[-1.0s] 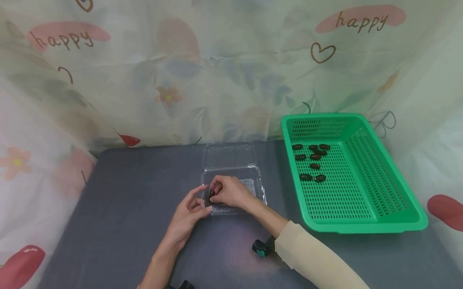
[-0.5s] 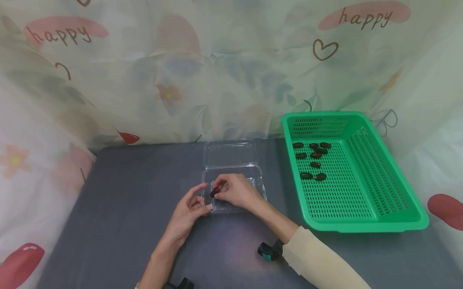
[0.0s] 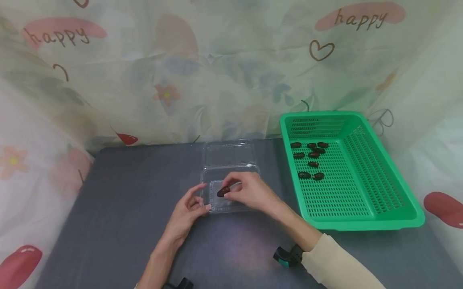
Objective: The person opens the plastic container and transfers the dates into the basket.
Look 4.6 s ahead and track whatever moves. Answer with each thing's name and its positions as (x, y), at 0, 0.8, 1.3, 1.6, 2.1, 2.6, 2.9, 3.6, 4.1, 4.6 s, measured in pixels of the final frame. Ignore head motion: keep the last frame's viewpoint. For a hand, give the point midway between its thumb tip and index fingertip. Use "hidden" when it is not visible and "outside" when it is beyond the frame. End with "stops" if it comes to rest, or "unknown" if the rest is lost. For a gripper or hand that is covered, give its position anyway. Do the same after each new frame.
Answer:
dark red date: (224, 191) (259, 179) (285, 175) (297, 172) (313, 169) (319, 169) (324, 168) (325, 170) stops
right hand: (224, 190) (259, 179) (285, 175) (297, 173) (313, 169) (320, 168) (325, 166) (327, 168) (327, 168) (333, 161)

